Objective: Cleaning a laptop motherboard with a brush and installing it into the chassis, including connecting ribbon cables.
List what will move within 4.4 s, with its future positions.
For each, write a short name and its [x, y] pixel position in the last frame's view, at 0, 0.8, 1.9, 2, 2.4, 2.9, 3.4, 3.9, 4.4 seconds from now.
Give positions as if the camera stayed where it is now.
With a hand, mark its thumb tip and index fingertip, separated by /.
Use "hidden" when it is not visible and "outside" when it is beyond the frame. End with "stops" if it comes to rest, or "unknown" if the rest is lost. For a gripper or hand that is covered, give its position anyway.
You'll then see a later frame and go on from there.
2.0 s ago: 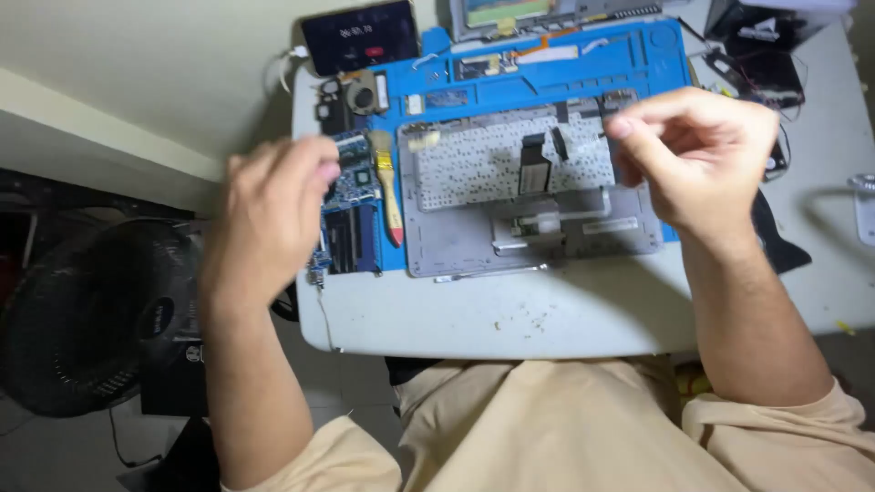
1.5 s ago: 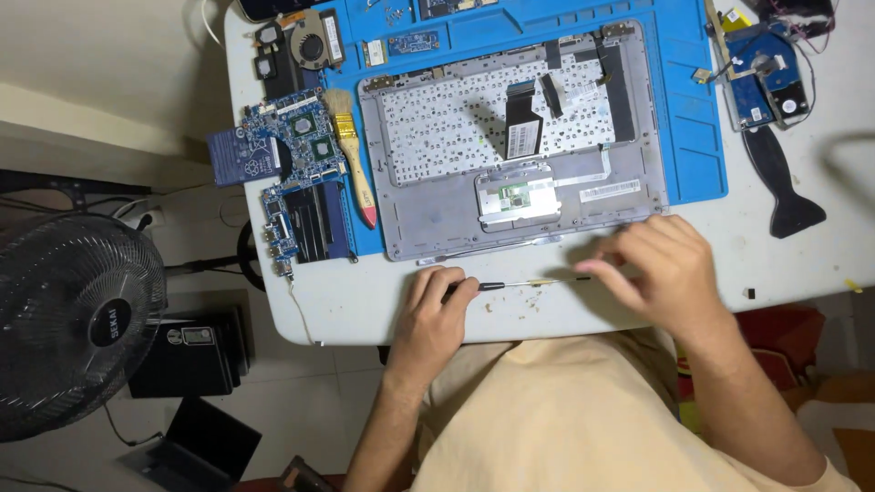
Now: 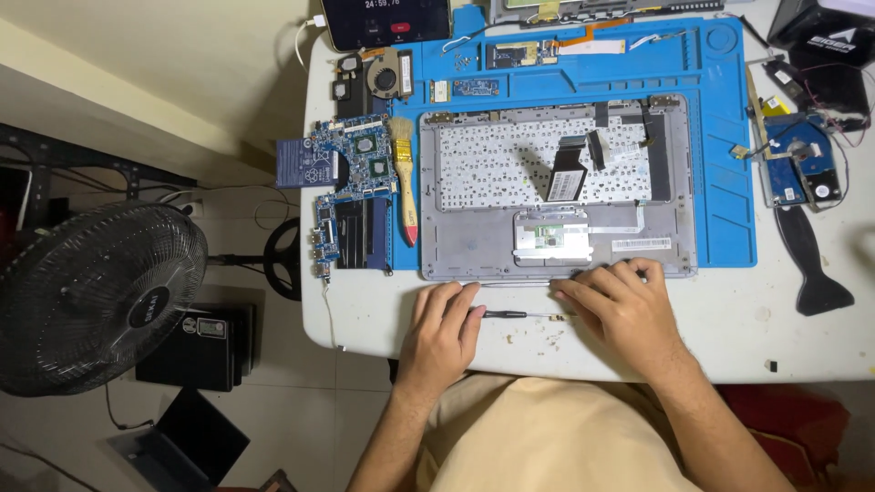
blue laptop motherboard: [355, 164] [355, 164] [355, 164] [355, 164] [355, 164] [349, 163] [340, 162] [361, 167] [585, 184]
left hand: [482, 307]/[477, 285] [485, 310]/[485, 292] [471, 221]/[497, 205] [447, 225]/[464, 213] [327, 242]/[276, 231] [328, 218]/[303, 204] [316, 218]/[299, 203] [309, 258]/[284, 218] [529, 271]/[505, 213]
right hand: [562, 288]/[561, 286] [572, 291]/[573, 286] [704, 213]/[680, 174] [668, 186]/[664, 168] [640, 246]/[663, 259] [626, 233]/[660, 255] [626, 234]/[653, 248] [662, 249]/[668, 237] [673, 146]/[581, 140]

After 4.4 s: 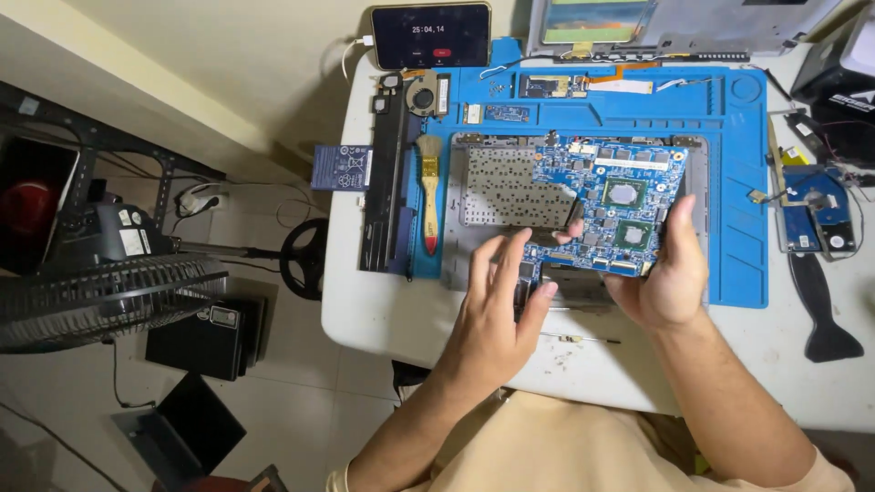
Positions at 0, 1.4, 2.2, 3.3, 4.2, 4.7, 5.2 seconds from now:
blue laptop motherboard: [606, 212] [577, 240] [557, 249] [554, 251] [567, 248] [577, 234] [588, 229]
wooden brush with red tip: [429, 191] [474, 261] [490, 255] [505, 226] [502, 216] [519, 246] [491, 276]
left hand: [548, 287]/[530, 231] [452, 260]/[443, 255] [484, 249]/[470, 258] [501, 222]/[495, 226] [491, 219]/[483, 221] [517, 244]/[512, 251] [494, 280]/[488, 283]
right hand: [692, 184]/[607, 171] [660, 221]/[588, 207] [632, 229]/[557, 225] [620, 230]/[549, 230] [644, 229]/[567, 225] [657, 217]/[582, 207] [667, 211]/[604, 208]

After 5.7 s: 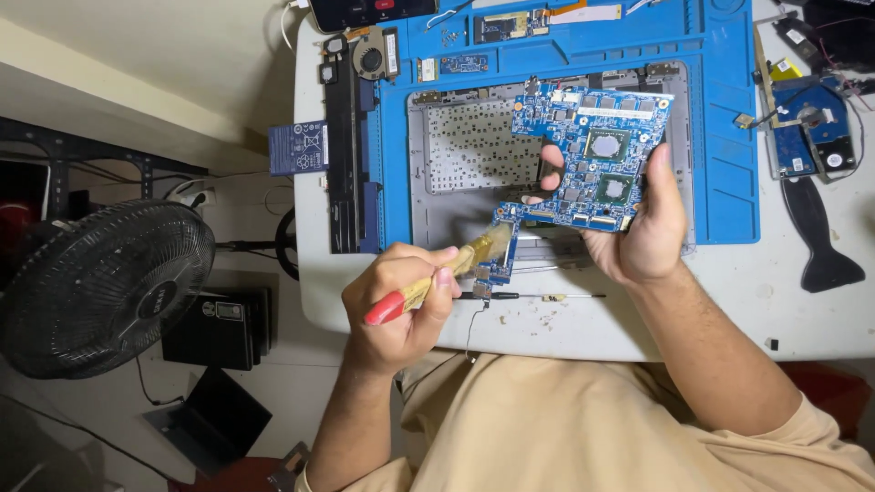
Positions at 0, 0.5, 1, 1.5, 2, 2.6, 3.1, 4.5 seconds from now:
blue laptop motherboard: [589, 164] [602, 155] [621, 147] [613, 154] [626, 149] [635, 146] [674, 130] [794, 91]
wooden brush with red tip: [440, 273] [442, 273] [460, 281] [468, 282] [451, 273] [451, 265] [349, 192] [381, 169]
left hand: [448, 273]/[440, 279] [444, 274]/[436, 280] [467, 285]/[459, 282] [478, 287]/[464, 286] [458, 273]/[453, 268] [458, 278]/[447, 273] [352, 200]/[340, 207] [586, 92]/[602, 4]
right hand: [663, 146]/[586, 129] [679, 140]/[599, 121] [696, 141]/[625, 100] [689, 148]/[618, 107] [701, 147]/[629, 101] [709, 146]/[640, 94] [737, 137]/[678, 84] outside/[847, 2]

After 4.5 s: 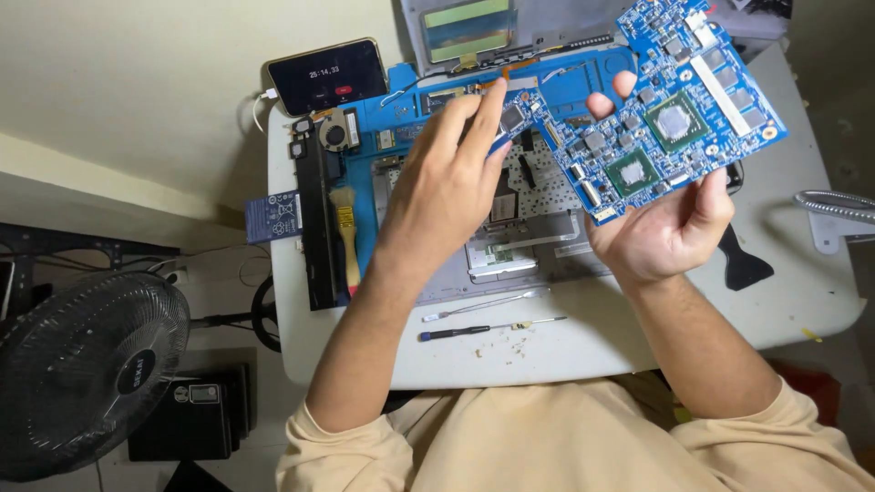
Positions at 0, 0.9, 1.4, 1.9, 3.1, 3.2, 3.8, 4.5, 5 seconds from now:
blue laptop motherboard: [647, 133] [588, 161] [571, 168] [564, 173] [567, 172] [567, 171] [567, 167] [559, 177] [563, 175]
left hand: [505, 146]/[500, 84] [520, 144]/[539, 111] [503, 152]/[518, 128] [495, 156]/[509, 132] [499, 153]/[511, 130] [498, 153]/[510, 129] [494, 156]/[508, 132] [491, 161]/[503, 138] [493, 159]/[502, 140]
right hand: [719, 168]/[668, 71] [646, 198]/[653, 170] [606, 211]/[624, 175] [595, 222]/[619, 180] [602, 207]/[619, 179] [593, 201]/[606, 182] [527, 177]/[532, 175] [603, 180]/[615, 157] [605, 204]/[621, 171]

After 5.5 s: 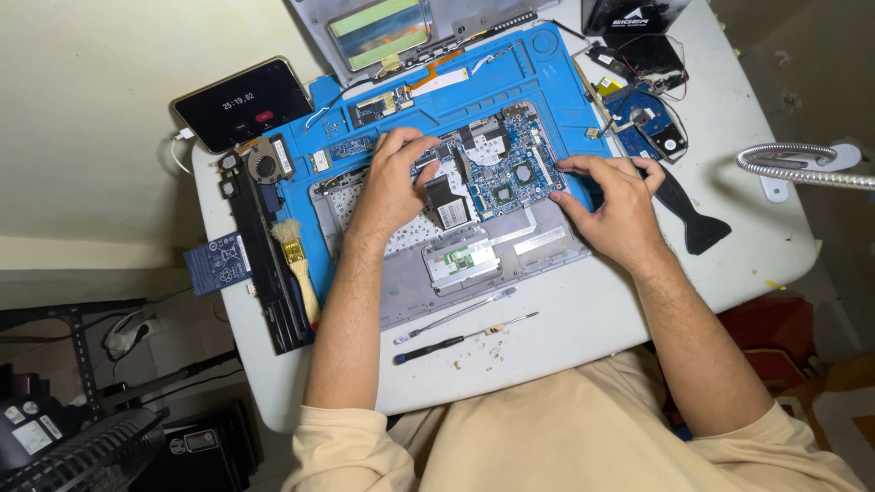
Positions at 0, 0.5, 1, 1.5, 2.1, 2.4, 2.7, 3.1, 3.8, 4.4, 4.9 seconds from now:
blue laptop motherboard: [505, 171] [505, 173] [504, 173] [504, 172] [491, 164] [489, 163] [487, 162] [481, 168] stops
left hand: [434, 164]/[437, 145] [434, 165]/[439, 147] [435, 165]/[439, 145] [426, 166]/[426, 137] [400, 177]/[399, 153] [400, 178]/[399, 153] [403, 177]/[399, 148] [369, 185]/[349, 141] [354, 181]/[354, 157] [365, 184]/[364, 154] [375, 177]/[377, 164]
right hand: [558, 195]/[562, 166] [555, 193]/[567, 172] [555, 194]/[568, 182] [559, 190]/[554, 176] [460, 156]/[455, 147] [443, 155]/[444, 146] [444, 161]/[438, 140] [439, 162]/[433, 138] [437, 167]/[432, 147] [439, 168]/[428, 149] [436, 165]/[435, 150]

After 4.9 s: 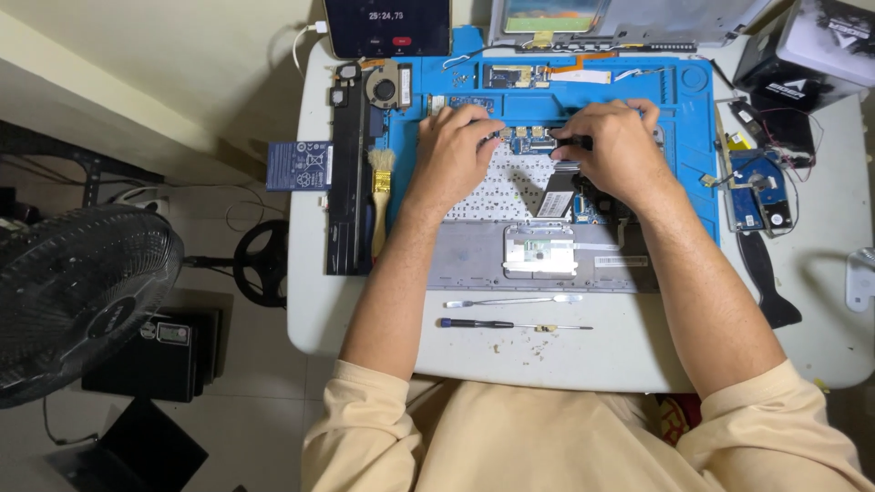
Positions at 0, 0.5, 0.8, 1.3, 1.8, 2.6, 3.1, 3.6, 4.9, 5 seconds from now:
blue laptop motherboard: [596, 178] [596, 181] [595, 180] [599, 186] [597, 186] [608, 189] stops
left hand: [494, 142]/[501, 130] [498, 142]/[507, 126] [498, 139]/[508, 125] [498, 141]/[509, 124] [498, 142]/[505, 128] [541, 154]/[547, 131] [545, 155]/[550, 127] [540, 153]/[550, 129] [480, 99]/[470, 91] [480, 101]/[470, 92]
right hand: [555, 154]/[561, 139] [562, 153]/[565, 139] [558, 153]/[563, 134] [556, 153]/[559, 134] [552, 155]/[557, 134] [641, 237]/[682, 183] [650, 227]/[683, 190] [649, 225]/[678, 192] [664, 73]/[664, 67] [654, 76]/[660, 66]

